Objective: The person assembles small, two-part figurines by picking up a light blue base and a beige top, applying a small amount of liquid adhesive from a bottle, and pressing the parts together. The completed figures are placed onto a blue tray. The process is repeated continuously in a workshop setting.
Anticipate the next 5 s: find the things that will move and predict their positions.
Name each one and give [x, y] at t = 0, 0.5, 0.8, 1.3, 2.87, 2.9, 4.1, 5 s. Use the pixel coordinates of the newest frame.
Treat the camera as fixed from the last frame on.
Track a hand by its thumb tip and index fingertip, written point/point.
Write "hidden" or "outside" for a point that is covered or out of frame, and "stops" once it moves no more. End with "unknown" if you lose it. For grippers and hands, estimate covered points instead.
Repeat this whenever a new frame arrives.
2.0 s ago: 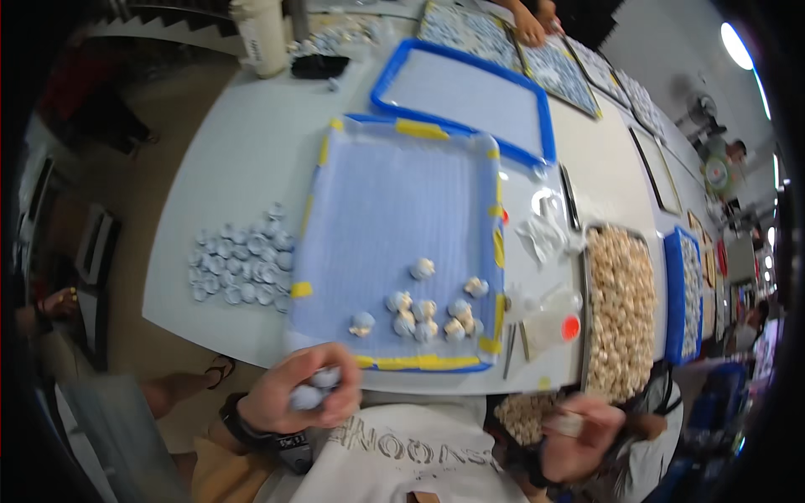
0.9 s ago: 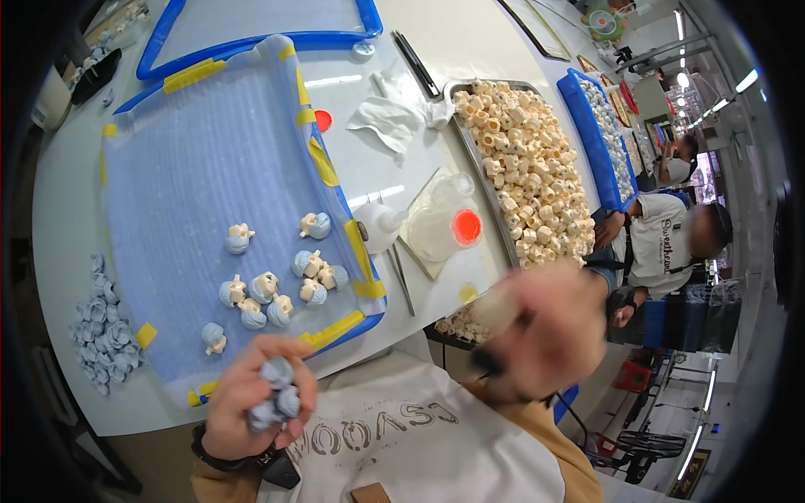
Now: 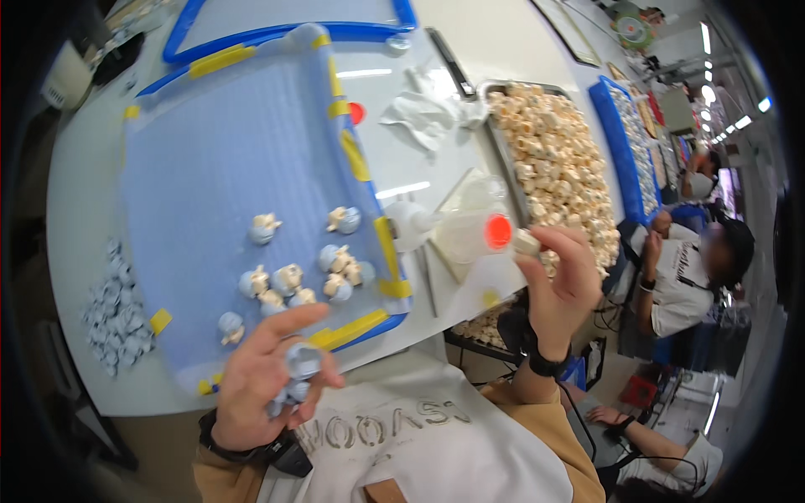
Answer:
beige figurine head: [526, 244] [359, 379] [355, 373] [350, 364] [377, 414] [374, 411] [511, 234] [369, 396]
light blue figurine cap: [303, 361] [344, 371] [338, 391] [338, 363] [333, 408] [331, 406] [339, 390] [358, 393]
light blue figurine cap: [288, 395] [295, 384] [306, 388] [322, 394] [314, 415] [311, 413] [312, 395] [322, 399]
left hand: [269, 354]/[320, 326] [319, 364]/[359, 357] [320, 362]/[353, 364] [307, 346]/[344, 368] [369, 427]/[354, 396] [367, 427]/[352, 394] [336, 402]/[346, 354] [345, 400]/[357, 362]
right hand: [515, 254]/[537, 233] [381, 384]/[360, 363] [342, 409]/[332, 375] [329, 391]/[348, 343] [378, 429]/[367, 397] [377, 424]/[367, 391] [522, 246]/[517, 226] [381, 406]/[367, 390]

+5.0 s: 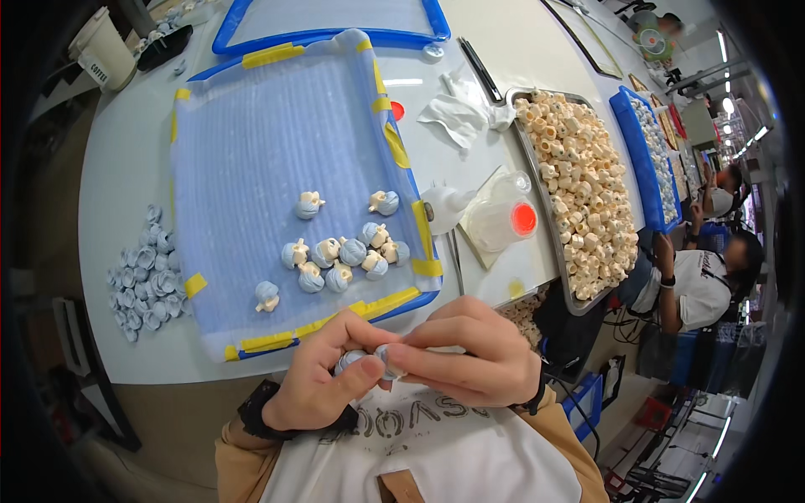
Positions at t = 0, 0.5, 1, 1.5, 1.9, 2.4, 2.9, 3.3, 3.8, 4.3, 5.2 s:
beige figurine head: [398, 362] [373, 363] [356, 281] stops
beige figurine head: hidden hidden hidden hidden [600, 243] [385, 380] [552, 240] [532, 221] [539, 230] [431, 353] [414, 335]
light blue figurine cap: [386, 361] [367, 369] [363, 288] stops
light blue figurine cap: hidden hidden [308, 356] [351, 356] [368, 352] [358, 386] [364, 359] [355, 358] [376, 356] [394, 343] [408, 343]
left hand: [375, 363]/[387, 333] [348, 357]/[344, 291] [327, 373]/[336, 328] [361, 357]/[388, 347] [372, 364]/[405, 345] [392, 412]/[405, 372] [360, 365]/[402, 345] [343, 357]/[392, 350] [365, 361]/[398, 339] [393, 369]/[385, 317] [405, 352]/[404, 320]
right hand: [407, 377]/[397, 352] [371, 385]/[373, 338] [607, 241]/[614, 228] [588, 244]/[592, 231] [599, 248]/[605, 236] [402, 394]/[395, 361] [559, 258]/[568, 226] [541, 230]/[540, 213] [533, 244]/[553, 222] [423, 365]/[441, 335] [409, 358]/[414, 314]

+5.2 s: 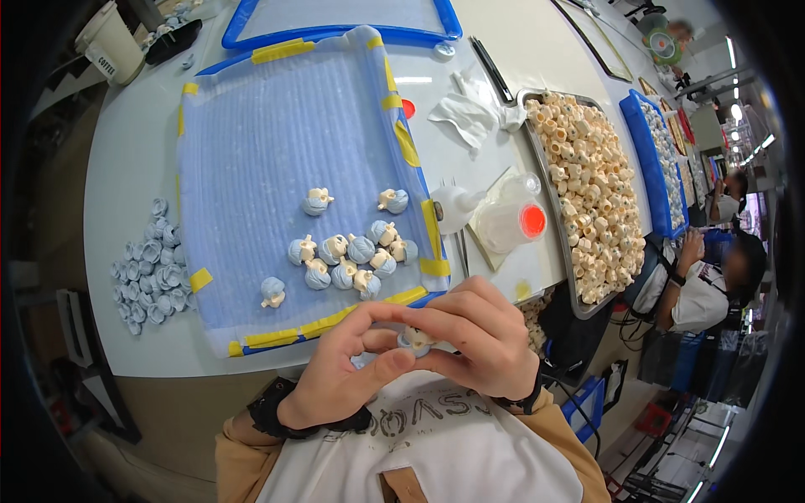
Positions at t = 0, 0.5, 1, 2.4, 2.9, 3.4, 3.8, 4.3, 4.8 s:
beige figurine head: [419, 336] [409, 298] [415, 272] stops
beige figurine head: hidden hidden hidden [398, 349] [392, 365] [567, 264] [519, 277] [524, 276] [535, 282]
light blue figurine cap: [413, 343] [406, 305] [418, 277] stops
light blue figurine cap: hidden [315, 346] [362, 354] [380, 361] [375, 365] [392, 353] [467, 348] [518, 297] [516, 321]
light blue figurine cap: [362, 361] [316, 379] hidden hidden [351, 370] [351, 370] [414, 366] [403, 368] [390, 370]
clear glue bottle with red top: [516, 224] [516, 224] [516, 224] [516, 224] [516, 224] [516, 224] [516, 224] [516, 232] [517, 240]
left hand: [409, 353]/[409, 320] [303, 340]/[320, 324] [361, 358]/[387, 331] [379, 360]/[407, 341] [393, 380]/[407, 360] [383, 360]/[408, 325] [461, 362]/[444, 271] [516, 307]/[485, 236] [513, 332]/[484, 259]
right hand: [413, 358]/[420, 315] [407, 324]/[414, 276] [611, 246]/[622, 222] [399, 375]/[408, 351] [401, 378]/[401, 350] [560, 274]/[576, 247] [525, 279]/[534, 220] [531, 278]/[531, 223] [538, 292]/[543, 236]

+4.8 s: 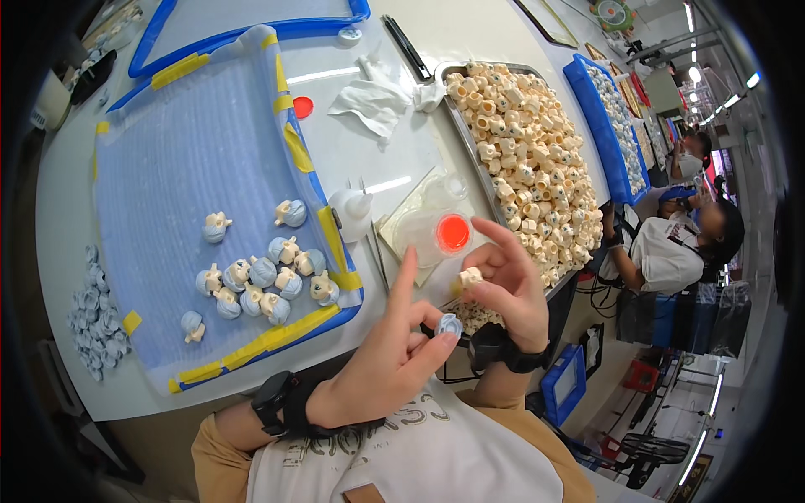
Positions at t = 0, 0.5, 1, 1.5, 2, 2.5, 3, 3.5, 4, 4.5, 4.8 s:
beige figurine head: [470, 278] [486, 244] [464, 236] [399, 377] [337, 375] [311, 325] [301, 306] stops
beige figurine head: hidden hidden hidden hidden hidden hidden hidden hidden [548, 250] [334, 424] [323, 396]
light blue figurine cap: [449, 327] [335, 386] [301, 382] [334, 373] [321, 372] [305, 330] [295, 311] stops
light blue figurine cap: [302, 401] [282, 408] [258, 393] [276, 390] [269, 386] [198, 366] [284, 360] [313, 375] [314, 375] [318, 422] [312, 400]
left hand: [446, 341]/[408, 260] [335, 400]/[338, 346] [303, 411]/[298, 346] [341, 406]/[320, 338] [323, 398]/[305, 359] [155, 332]/[166, 308] [278, 371]/[284, 331] [306, 392]/[318, 357] [305, 387]/[321, 356] [349, 430]/[373, 384] [334, 424]/[348, 374]
right hand: [474, 290]/[476, 225] [499, 258]/[489, 233] [476, 249]/[468, 226] [394, 388]/[403, 367] [339, 409]/[325, 366] [313, 347]/[304, 302] [551, 256]/[558, 238] [551, 256]/[557, 243] [548, 260]/[552, 241] [377, 438]/[371, 430] [339, 420]/[329, 402]

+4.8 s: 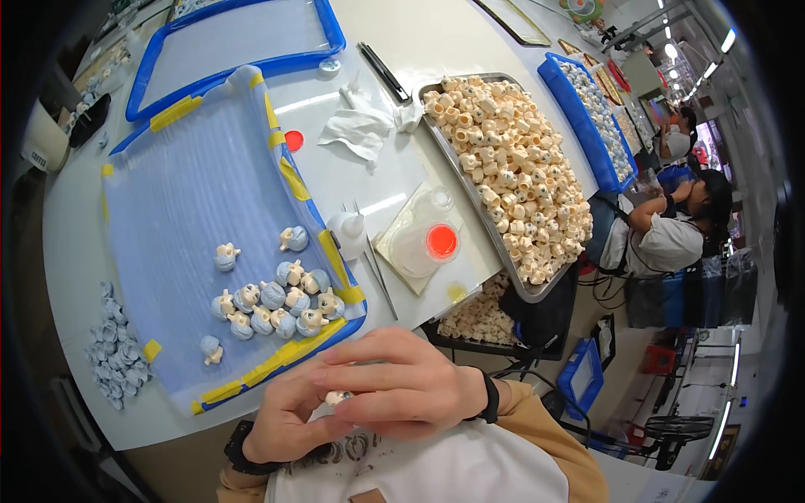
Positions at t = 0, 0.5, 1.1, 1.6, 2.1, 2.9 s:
beige figurine head: [338, 399] [354, 389] [452, 244] [453, 243] [412, 362] [329, 386]
light blue figurine cap: [328, 405] [344, 389] [338, 384] [337, 379] [343, 370] [333, 394]
left hand: [350, 425]/[360, 379] [338, 394]/[359, 368] [327, 398]/[342, 361] [331, 400]/[335, 360] [337, 393]/[330, 345] [325, 394]/[292, 330]
right hand: [354, 420]/[343, 402] [375, 393]/[367, 374] [463, 253]/[461, 235] [459, 255]/[468, 236] [402, 379]/[416, 348] [338, 408]/[323, 371]

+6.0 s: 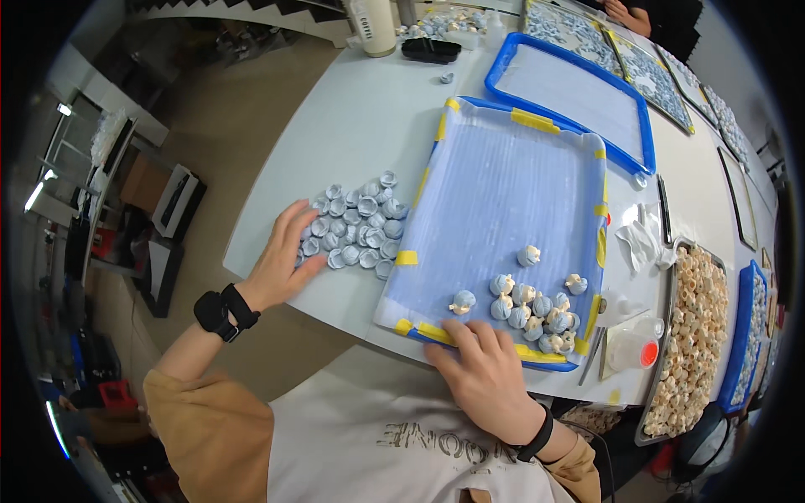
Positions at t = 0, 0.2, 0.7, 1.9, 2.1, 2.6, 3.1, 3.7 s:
left hand: [319, 257]/[313, 213] [304, 215]/[288, 156] [569, 301]/[594, 227] [389, 278]/[407, 219] [388, 277]/[402, 228] [402, 277]/[414, 199] [400, 267]/[418, 207] [375, 288]/[385, 246]
right hand: [454, 373]/[441, 350] [452, 368]/[443, 346] [388, 370]/[398, 319] [437, 356]/[415, 329] stops

